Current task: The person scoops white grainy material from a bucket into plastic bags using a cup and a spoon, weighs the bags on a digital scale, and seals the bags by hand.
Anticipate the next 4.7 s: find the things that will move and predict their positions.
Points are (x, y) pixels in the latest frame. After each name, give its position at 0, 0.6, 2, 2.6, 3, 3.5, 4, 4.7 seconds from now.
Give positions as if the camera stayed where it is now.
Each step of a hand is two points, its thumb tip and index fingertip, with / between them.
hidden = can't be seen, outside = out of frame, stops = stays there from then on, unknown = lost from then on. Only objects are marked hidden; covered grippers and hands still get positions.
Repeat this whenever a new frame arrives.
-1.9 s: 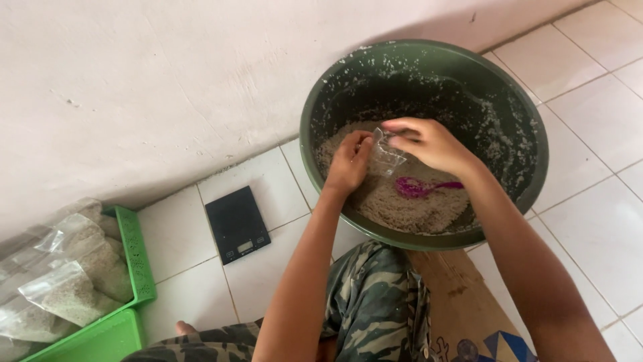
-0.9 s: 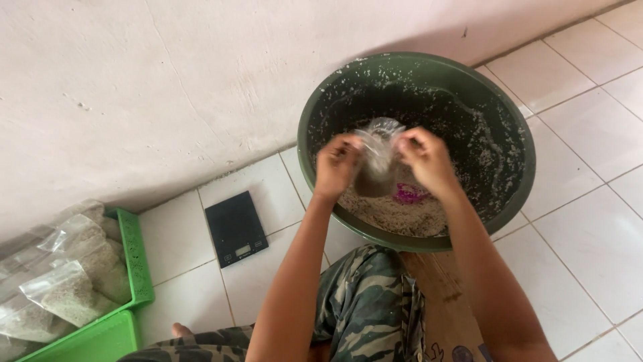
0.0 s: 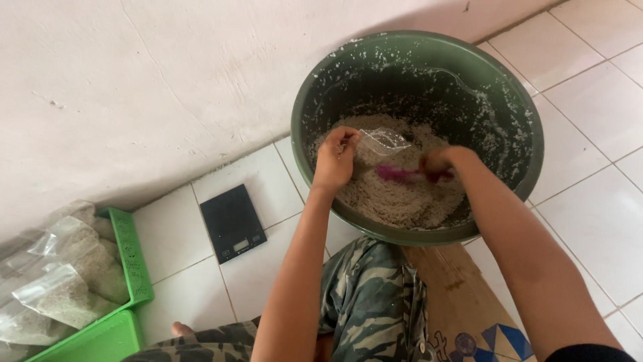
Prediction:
clear zip bag of white grains: (376, 153) (378, 153) (374, 148) (377, 147) (374, 148) (370, 148) (373, 140) (395, 126)
purple plastic scoop: (407, 174) (405, 160) (408, 120) (407, 180) stops
left hand: (356, 136)/(359, 134) (358, 134)/(360, 134) (358, 134)/(362, 132) (359, 134)/(361, 134) (355, 135)/(357, 133) (346, 132)/(351, 132) (352, 126)/(356, 125) (402, 162)/(375, 120)
right hand: (430, 182)/(429, 178) (417, 149)/(422, 156) (437, 114)/(441, 110) (412, 118)/(404, 106) (386, 134)/(384, 133) (393, 141)/(395, 135) (397, 123)/(397, 120) (442, 91)/(427, 101)

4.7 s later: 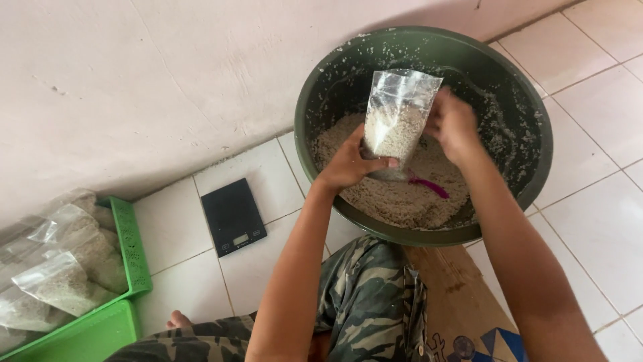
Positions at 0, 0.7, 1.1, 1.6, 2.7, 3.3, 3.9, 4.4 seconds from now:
clear zip bag of white grains: (398, 123) (383, 108) (376, 105) (384, 114) (388, 117) (395, 118) (391, 114) (396, 118)
purple plastic scoop: (419, 182) (411, 165) (399, 163) (448, 107) (471, 95) (414, 175) stops
left hand: (403, 160)/(378, 116) (383, 154)/(368, 120) (384, 153)/(367, 121) (398, 155)/(377, 113) (395, 155)/(382, 119) (396, 159)/(383, 124) (393, 156)/(379, 123) (404, 155)/(387, 121)
right hand: (448, 89)/(432, 99) (421, 165)/(429, 170) (411, 149)/(417, 152) (465, 108)/(469, 113) (498, 102)/(493, 109) (446, 64)/(440, 52) (482, 40)/(475, 39) (442, 104)/(438, 95)

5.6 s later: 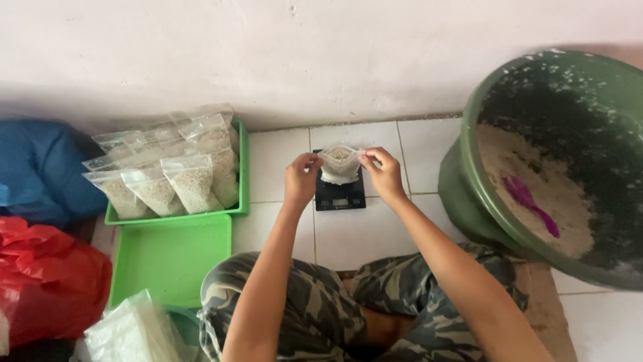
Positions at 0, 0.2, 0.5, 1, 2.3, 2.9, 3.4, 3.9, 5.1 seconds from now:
clear zip bag of white grains: (340, 165) (340, 163) (341, 161) (340, 159) (340, 158) (337, 163) (343, 169) (373, 186) (514, 187)
left hand: (322, 160)/(320, 158) (324, 161)/(320, 161) (329, 168)/(318, 157) (300, 186)/(289, 173) (323, 158)/(325, 151) (316, 156)/(322, 159) (326, 151)/(330, 154) (362, 162)/(363, 165) (516, 154)/(509, 162)
right hand: (358, 156)/(363, 155) (357, 157)/(360, 155) (363, 160)/(363, 143) (407, 171)/(408, 156) (359, 155)/(355, 149) (357, 152)/(353, 154) (360, 149)/(355, 152) (391, 148)/(383, 147) (521, 157)/(547, 142)

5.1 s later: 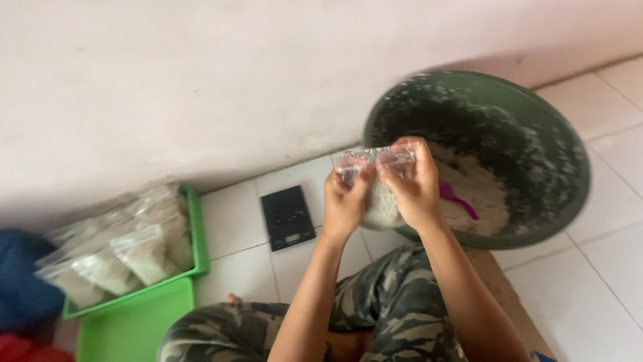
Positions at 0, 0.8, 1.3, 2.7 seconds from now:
clear zip bag of white grains: (379, 188) (410, 170) stops
left hand: (370, 163)/(370, 171) (402, 142)/(403, 145) (400, 143)/(400, 149) (391, 146)/(393, 150)
right hand: (381, 164)/(394, 149) (417, 143)/(430, 134) (427, 144)/(439, 139) (432, 146)/(445, 143)

